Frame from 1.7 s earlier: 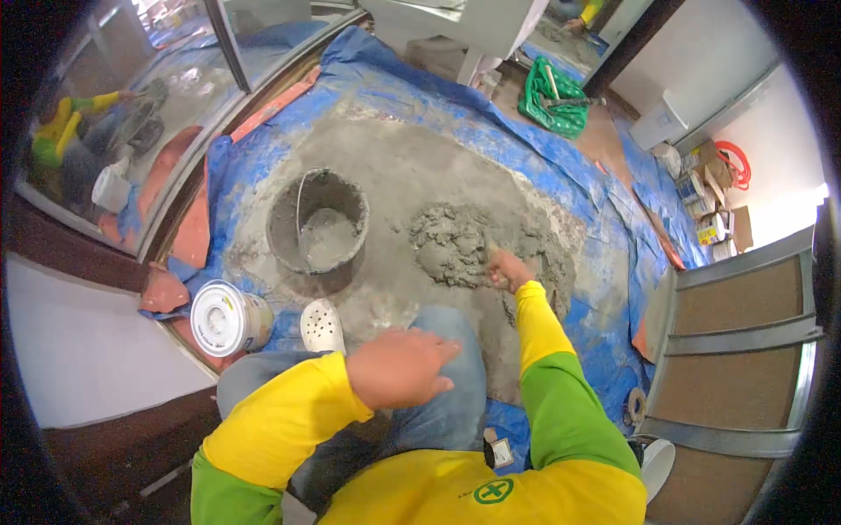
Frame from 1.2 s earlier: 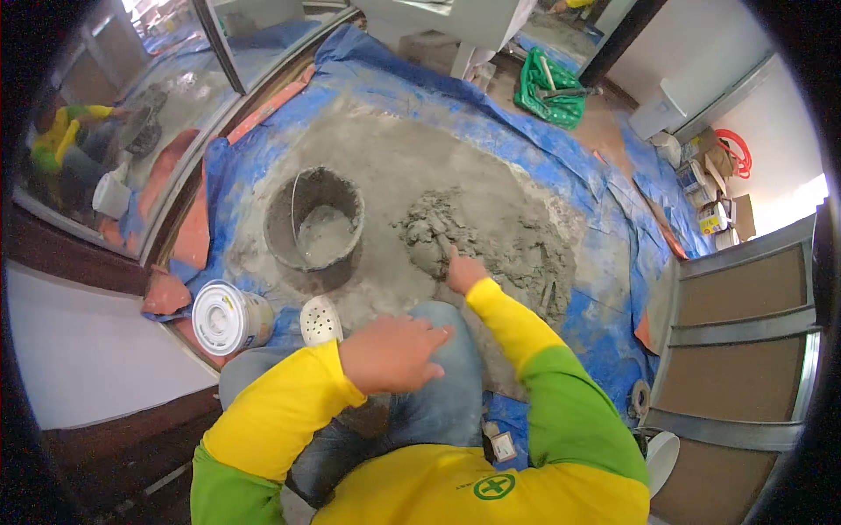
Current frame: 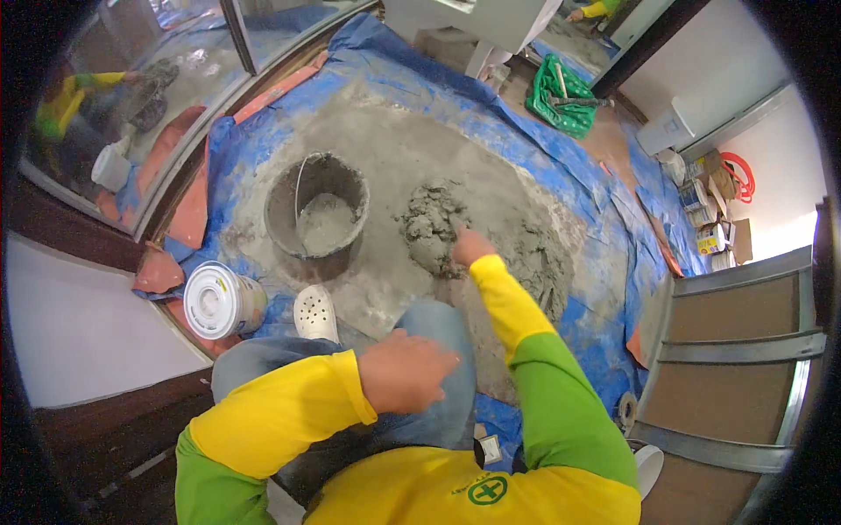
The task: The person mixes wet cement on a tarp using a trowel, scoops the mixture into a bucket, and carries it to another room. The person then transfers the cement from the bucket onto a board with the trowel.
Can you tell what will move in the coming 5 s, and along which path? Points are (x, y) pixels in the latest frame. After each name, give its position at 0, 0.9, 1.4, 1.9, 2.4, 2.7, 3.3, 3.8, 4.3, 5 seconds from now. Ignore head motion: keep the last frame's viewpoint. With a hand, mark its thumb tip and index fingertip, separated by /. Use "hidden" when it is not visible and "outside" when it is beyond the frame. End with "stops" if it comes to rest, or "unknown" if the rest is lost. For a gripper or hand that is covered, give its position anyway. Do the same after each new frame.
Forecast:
wooden-handled metal trowel: (456, 226) (473, 315) (453, 222) (522, 264) (512, 257) (468, 265) (505, 284) (488, 292) (466, 243) (472, 205)
left hand: (436, 396)/(452, 359) (423, 388)/(439, 350) (419, 368)/(426, 332) (416, 343)/(424, 302) (411, 358)/(419, 315) (450, 348)/(460, 309) (419, 374)/(434, 335) (427, 361)/(443, 319) (413, 371)/(424, 336) (395, 371)/(403, 326)
right hand: (460, 245)/(465, 229) (473, 346)/(470, 337) (458, 272)/(469, 248) (516, 291)/(518, 285) (499, 289)/(501, 286) (463, 305)/(471, 293) (481, 307)/(480, 311) (479, 344)/(488, 335) (459, 272)/(459, 277) (502, 235)/(496, 225)

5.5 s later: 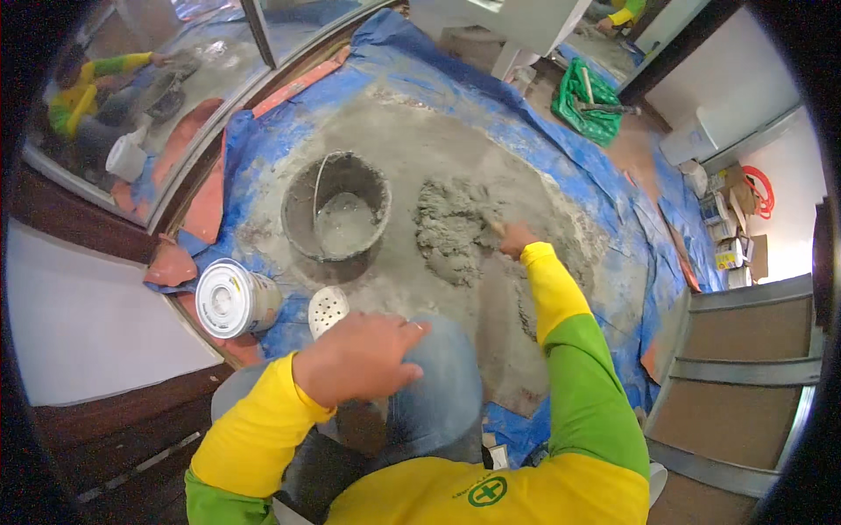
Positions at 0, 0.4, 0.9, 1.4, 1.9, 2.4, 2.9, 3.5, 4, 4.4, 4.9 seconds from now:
wooden-handled metal trowel: (489, 219) (534, 246) (495, 225) (536, 207) (506, 214) (517, 274) (523, 269) (502, 283) (521, 314) (495, 286) (488, 247)
cement-coated black bucket with wire handle: (336, 210) (336, 210) (336, 210) (336, 210) (336, 210) (336, 210) (357, 218) (363, 232) stops
right hand: (505, 245)/(508, 239) (555, 284)/(551, 268) (503, 252)/(506, 243) (551, 221)/(555, 220) (525, 241)/(523, 220) (548, 311)/(545, 285) (522, 287)/(528, 281) (522, 341)/(530, 317) (518, 354)/(520, 346) (485, 316)/(487, 315) (498, 302)/(503, 297)

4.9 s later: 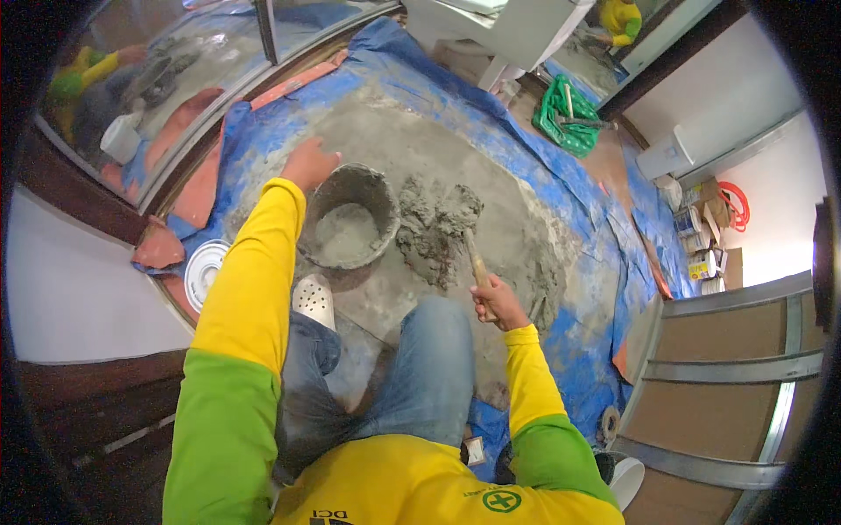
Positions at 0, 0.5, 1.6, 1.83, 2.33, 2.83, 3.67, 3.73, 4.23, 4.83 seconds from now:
wooden-handled metal trowel: (468, 239) (373, 251) (484, 322) (441, 284) (457, 244) (402, 239) (370, 260) (376, 260) (426, 245) (423, 248)
left hand: (339, 156)/(320, 140) (345, 150)/(325, 134) (318, 148)/(301, 125) (314, 155)/(294, 130) (322, 162)/(302, 137) (348, 151)/(327, 127) (359, 104)/(358, 88) (374, 105)/(378, 90) (515, 186)/(506, 165) (497, 319)/(511, 285)
right hand: (476, 290)/(480, 286) (397, 294)/(393, 285) (480, 356)/(481, 353) (439, 318)/(440, 319) (454, 289)/(455, 289) (422, 290)/(422, 276) (377, 299)/(383, 284) (379, 302)/(387, 285) (408, 277)/(418, 263) (418, 260)/(416, 261)

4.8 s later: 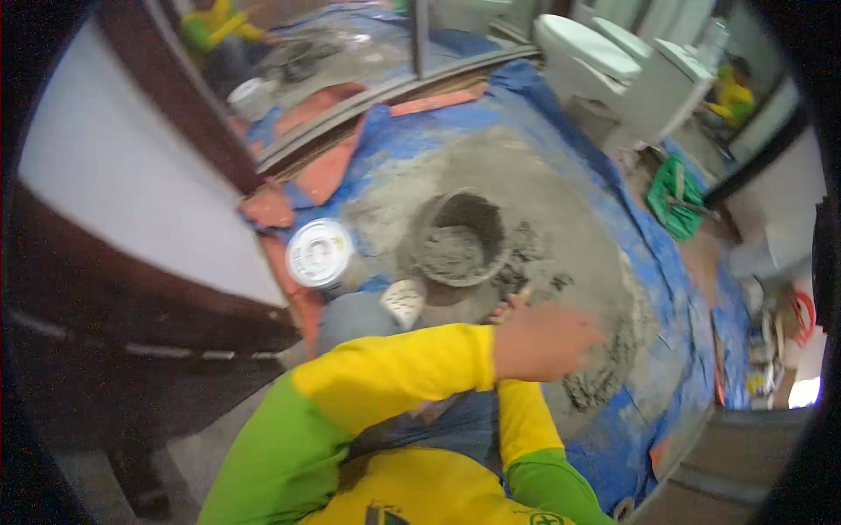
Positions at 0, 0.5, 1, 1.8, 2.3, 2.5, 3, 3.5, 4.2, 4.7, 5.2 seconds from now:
wooden-handled metal trowel: (524, 291) (537, 287) (539, 291) (518, 327) (547, 288) (556, 272) (493, 258) (570, 308) (547, 269) (525, 278) (496, 272)
left hand: (578, 365)/(598, 339) (528, 373)/(533, 346) (525, 370)/(539, 343) (496, 412)/(515, 386) (508, 403)/(525, 378) (509, 402)/(523, 377) (514, 402)/(525, 379) (513, 409)/(534, 382) (515, 391)/(528, 366) (518, 259)/(516, 236) (461, 203)/(446, 199)
right hand: (517, 301)/(514, 302) (514, 297)/(513, 304) (519, 295)/(515, 298) (512, 353)/(509, 357) (539, 322)/(537, 326) (548, 315)/(546, 317) (514, 311)/(518, 284) (564, 343)/(568, 336) (541, 299)/(541, 303) (532, 314)/(536, 300) (528, 313)/(528, 290)

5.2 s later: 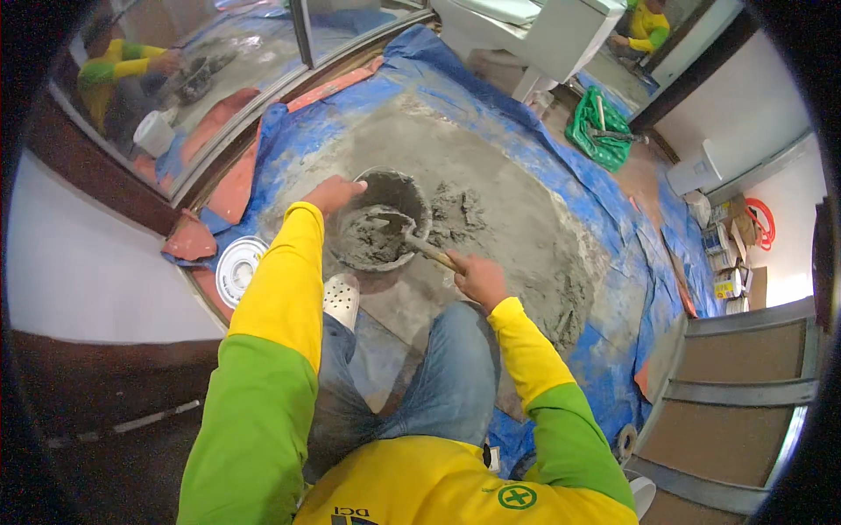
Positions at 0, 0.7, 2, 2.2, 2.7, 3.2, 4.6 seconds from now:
wooden-handled metal trowel: (415, 243) hidden (473, 218) (456, 218) (384, 213) (460, 213) (494, 249)
cement-coated black bucket with wire handle: (380, 222) (339, 218) stops
left hand: (360, 182)/(345, 182) (326, 186)/(323, 191) (521, 380)/(542, 359) (524, 400)/(542, 386) (522, 363)/(537, 346) (498, 367)/(520, 345) (489, 374)/(510, 356)
right hand: (461, 276)/(454, 253) (462, 333)/(460, 334) (481, 260)/(484, 258) (479, 268)/(479, 259) (426, 255)/(421, 232) (461, 255)/(468, 249) (527, 279)/(529, 267)

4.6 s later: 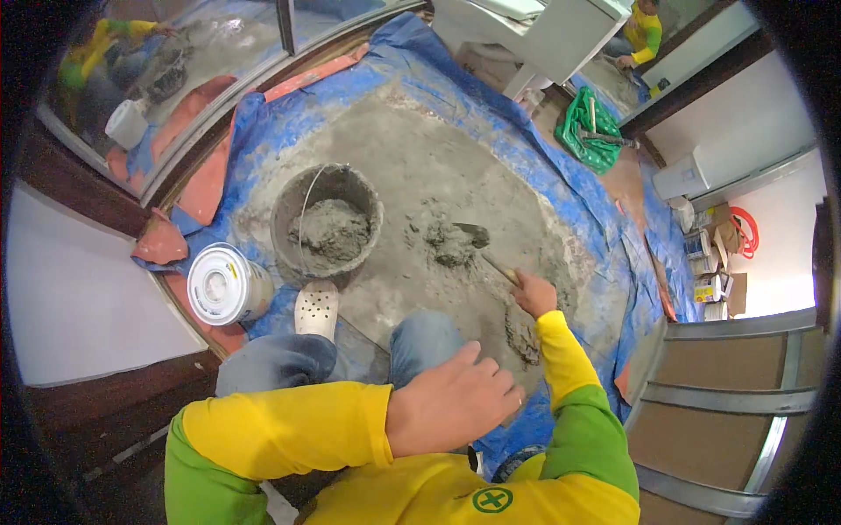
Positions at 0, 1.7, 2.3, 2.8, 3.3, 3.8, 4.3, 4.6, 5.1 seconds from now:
wooden-handled metal trowel: (488, 257) (401, 228) (551, 364) (534, 338) (513, 327) (506, 369) (536, 328) (513, 310) (557, 326)
left hand: (493, 412)/(515, 394) (514, 424)/(542, 409) unknown
right hand: (521, 291)/(523, 278) (416, 292)/(431, 265) (534, 393)/(535, 387) (517, 359)/(525, 355) (503, 363)/(512, 350) (486, 405)/(497, 390) (523, 343)/(519, 343) (499, 341)/(514, 331) (541, 352)/(555, 337)

